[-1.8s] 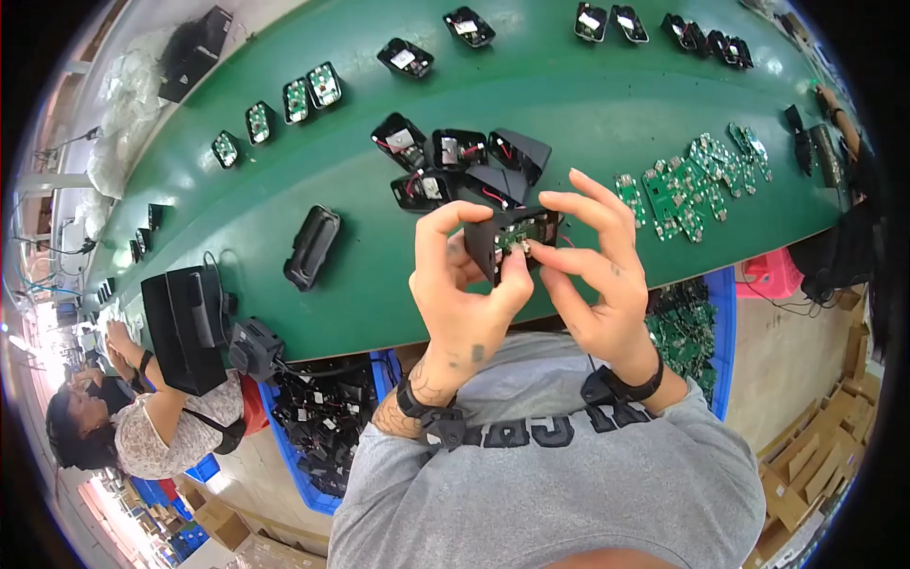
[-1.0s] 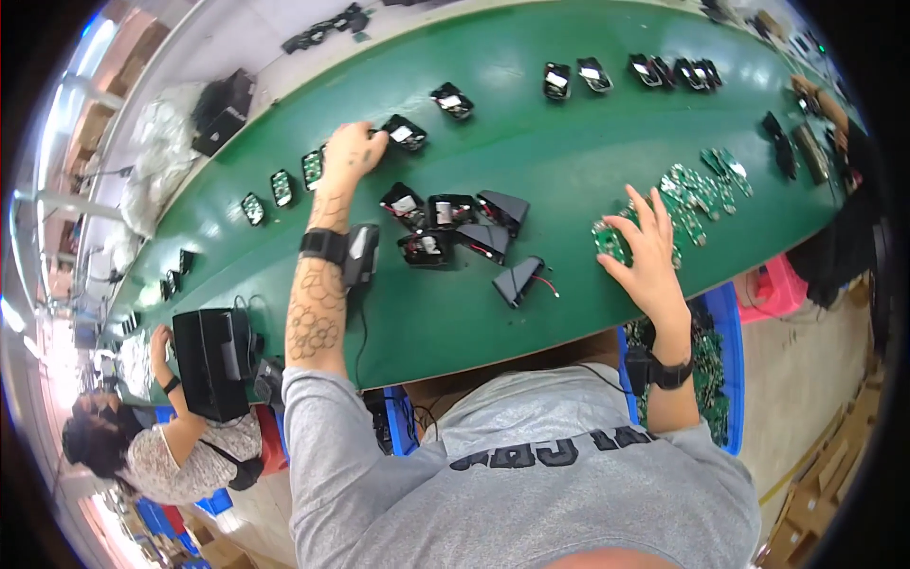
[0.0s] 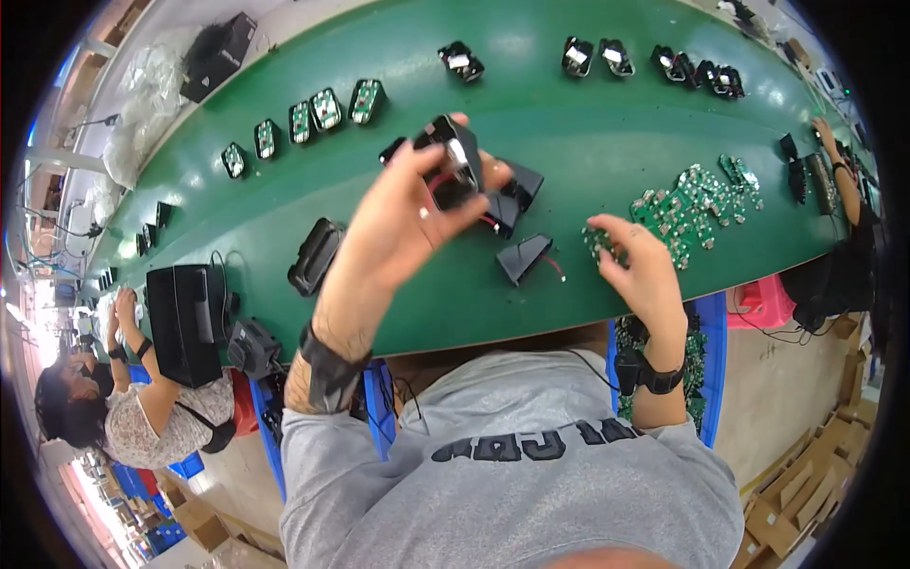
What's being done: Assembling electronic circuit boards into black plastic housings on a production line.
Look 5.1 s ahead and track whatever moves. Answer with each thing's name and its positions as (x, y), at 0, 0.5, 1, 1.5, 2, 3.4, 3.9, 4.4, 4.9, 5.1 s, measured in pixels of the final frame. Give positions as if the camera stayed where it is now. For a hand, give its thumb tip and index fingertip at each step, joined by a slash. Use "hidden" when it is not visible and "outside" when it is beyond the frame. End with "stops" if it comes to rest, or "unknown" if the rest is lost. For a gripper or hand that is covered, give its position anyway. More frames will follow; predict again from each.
black plastic housing: (449, 161) (494, 256) (510, 262) (528, 274) (536, 274) (545, 273) (543, 272) (542, 272) (540, 268) (510, 228)
green circuit board: (603, 248) (561, 310) (549, 302) (539, 282) (544, 285) (551, 275) (543, 274) (541, 277) (545, 289) (509, 236)
left hand: (428, 146)/(460, 124) (480, 253)/(482, 216) (504, 264)/(502, 222) (524, 283)/(515, 235) (558, 323)/(515, 224) (539, 307)/(525, 231) (538, 309)/(521, 229) (532, 307)/(519, 246) (524, 286)/(525, 236) (512, 256)/(503, 200)
right hand: (607, 256)/(598, 222) (580, 298)/(588, 277) (563, 289)/(563, 260) (550, 271)/(546, 242) (555, 272)/(556, 247) (559, 260)/(546, 231) (550, 270)/(541, 229) (543, 280)/(536, 234) (551, 287)/(536, 220) (578, 254)/(574, 223)

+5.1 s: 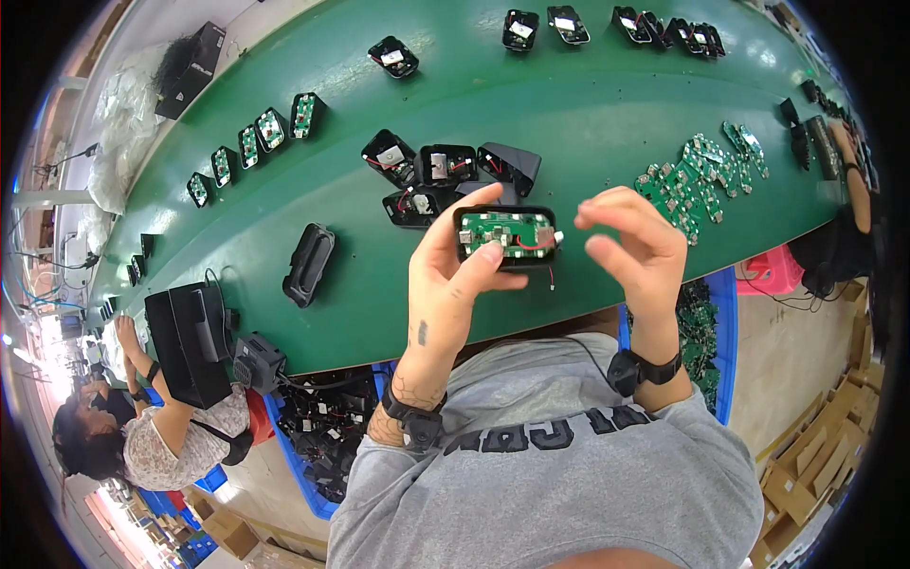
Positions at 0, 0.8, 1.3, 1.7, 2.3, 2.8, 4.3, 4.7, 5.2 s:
black plastic housing: (505, 236) (517, 248) (512, 248) (513, 258) (545, 269) (526, 267) (389, 81) stops
black plastic housing: (394, 57) (394, 57) (394, 57) (394, 57) (394, 57) (394, 57) hidden (364, 75) (334, 64)
green circuit board: (506, 235) (519, 250) (525, 255) (526, 262) (541, 273) (523, 266) (389, 80) stops
green circuit board: hidden hidden hidden hidden (655, 203) (655, 203) (658, 201) (647, 210) (630, 217)
left hand: (511, 256)/(497, 192) (514, 261)/(498, 210) (517, 270)/(502, 217) (520, 280)/(501, 225) (527, 284)/(521, 239) (505, 259)/(509, 230) (391, 48)/(394, 29) (351, 74)/(345, 71) (335, 75)/(322, 47)
right hand: (583, 248)/(577, 215) (554, 272)/(557, 264) (555, 263)/(560, 258) (547, 273)/(552, 268) (548, 290)/(572, 266) (557, 294)/(552, 278) (660, 220)/(666, 200) (663, 212)/(660, 197) (645, 212)/(651, 188)

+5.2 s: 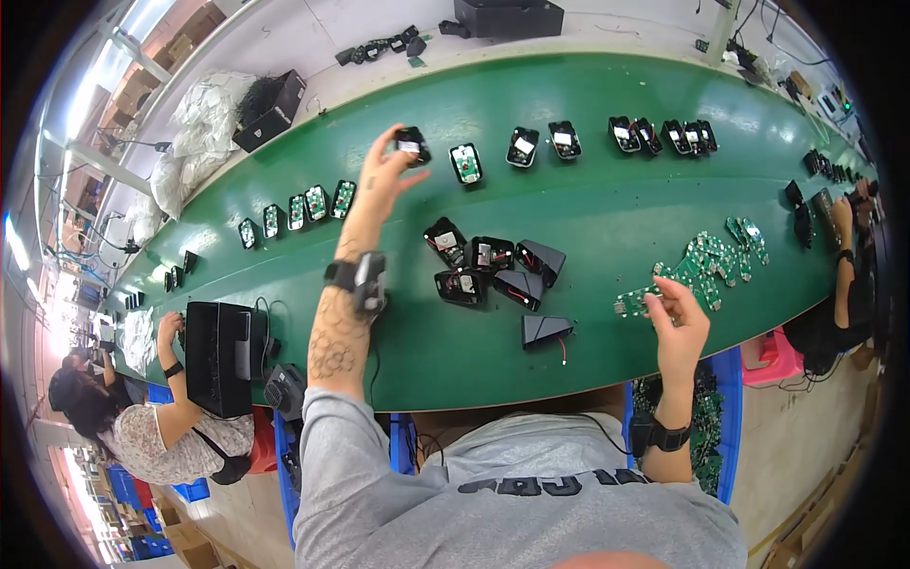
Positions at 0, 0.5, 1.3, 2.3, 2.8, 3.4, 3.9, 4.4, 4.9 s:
black plastic housing: (412, 147) (529, 327) (546, 342) (554, 342) (564, 340) (557, 339) (560, 335) (548, 325) (558, 340)
green circuit board: (637, 302) (566, 361) (551, 344) (554, 339) (560, 337) (555, 335) (559, 332) (546, 323) (556, 337)
left hand: (411, 156)/(402, 128) (535, 345)/(528, 288) (549, 370)/(543, 302) (554, 372)/(540, 298) (552, 371)/(547, 300) (551, 367)/(540, 304) (559, 362)/(539, 299) (558, 359)/(547, 291) (561, 360)/(548, 316)
right hand: (652, 299)/(657, 278) (585, 350)/(584, 329) (573, 334)/(569, 312) (570, 335)/(557, 305) (575, 340)/(575, 302) (629, 298)/(637, 269) (560, 335)/(553, 300) (555, 350)/(560, 331) (578, 333)/(580, 330)

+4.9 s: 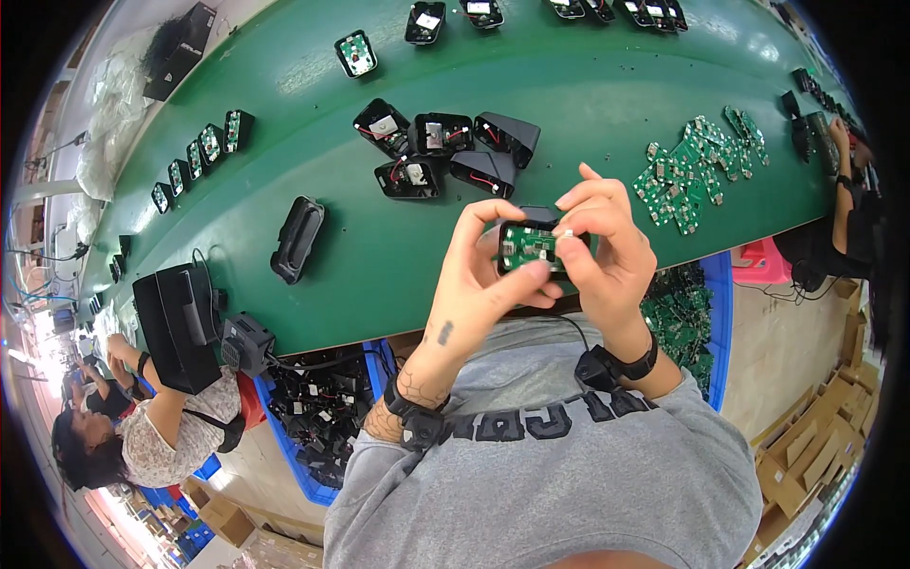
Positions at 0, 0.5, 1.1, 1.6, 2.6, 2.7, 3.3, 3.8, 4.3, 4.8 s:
black plastic housing: (537, 248) (504, 236) (509, 239) (509, 242) (503, 223) (502, 212) (261, 107) (275, 93) (290, 80) (290, 80)
black plastic housing: (425, 23) (425, 23) (425, 23) (425, 23) (425, 23) (425, 23) (425, 23) (361, 18) (366, 17) (377, 37)
green circuit board: (535, 248) (512, 238) (530, 246) (523, 251) (516, 226) (506, 214) (261, 106) (275, 93) (289, 80) (289, 80)
left hand: (542, 271)/(519, 214) (509, 259)/(481, 217) (524, 267)/(501, 223) (519, 267)/(498, 227) (518, 243)/(487, 201) (499, 228)/(468, 191) (254, 116)/(254, 83) (364, 31)/(359, 28) (373, 39)/(371, 30) (385, 52)/(393, 31)
right hand: (561, 236)/(564, 232) (542, 252)/(548, 247) (546, 253)/(556, 251) (537, 260)/(554, 240) (543, 233)/(547, 219) (535, 243)/(527, 223) (686, 188)/(700, 184) (659, 174)/(665, 173) (657, 177)/(665, 169) (651, 177)/(660, 170)

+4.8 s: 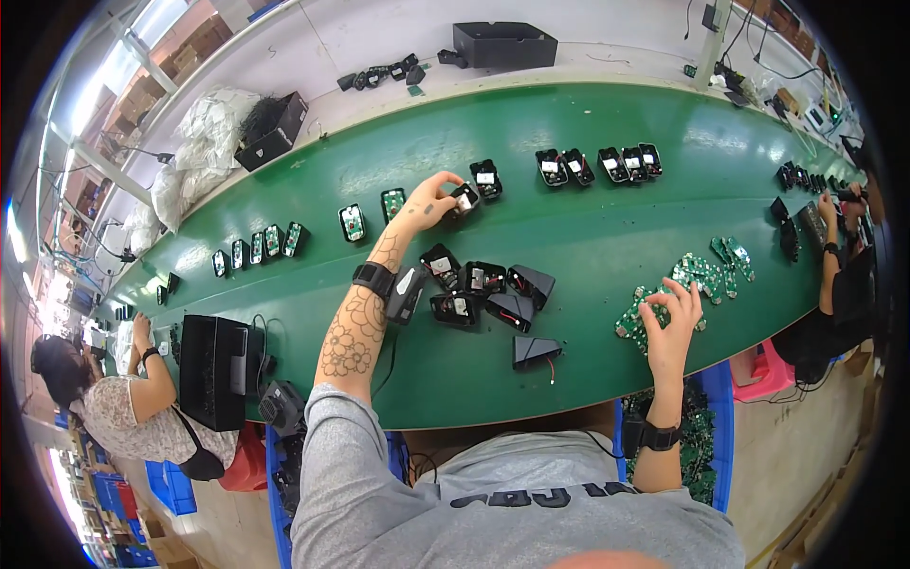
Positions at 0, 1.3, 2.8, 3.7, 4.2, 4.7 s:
black plastic housing: (462, 201) (530, 360) (513, 341) (533, 353) (542, 349) (536, 345)
green circuit board: hidden hidden (590, 379) (561, 361) (548, 357) (546, 349)
left hand: (451, 201)/(458, 183) (530, 372)/(532, 334) (521, 363)/(505, 306) (534, 372)/(529, 317) (549, 382)/(529, 313) (549, 382)/(531, 315)
right hand: (646, 311)/(653, 305) (555, 357)/(554, 336) (597, 365)/(592, 346) (574, 344)/(569, 327) (559, 349)/(559, 330) (555, 334)/(553, 320)

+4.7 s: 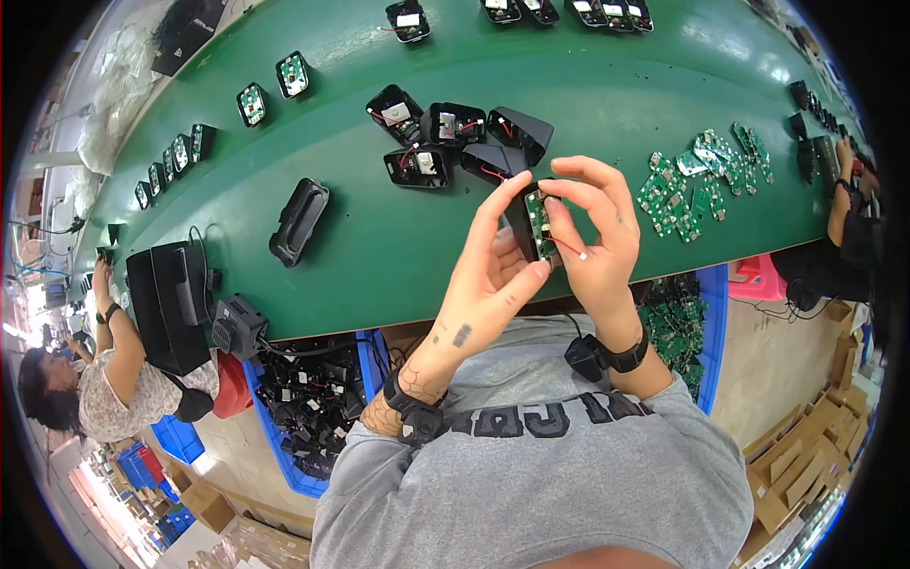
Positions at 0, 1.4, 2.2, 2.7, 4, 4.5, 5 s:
black plastic housing: (529, 222) (528, 217) (529, 226) (530, 212) (527, 223) (521, 229) (522, 243)
green circuit board: (540, 225) (534, 229) (529, 225) (535, 215) (543, 220) (540, 228) (519, 243)
left hand: (545, 270)/(518, 176) (513, 238)/(507, 177) (526, 233)/(516, 196) (524, 233)/(507, 174) (531, 242)/(517, 191) (532, 252)/(516, 195) (500, 242)/(517, 219)
right hand: (553, 205)/(551, 186) (539, 219)/(519, 155) (563, 217)/(558, 206) (564, 235)/(571, 234) (558, 235)/(567, 234) (554, 241)/(565, 221) (559, 276)/(553, 253)

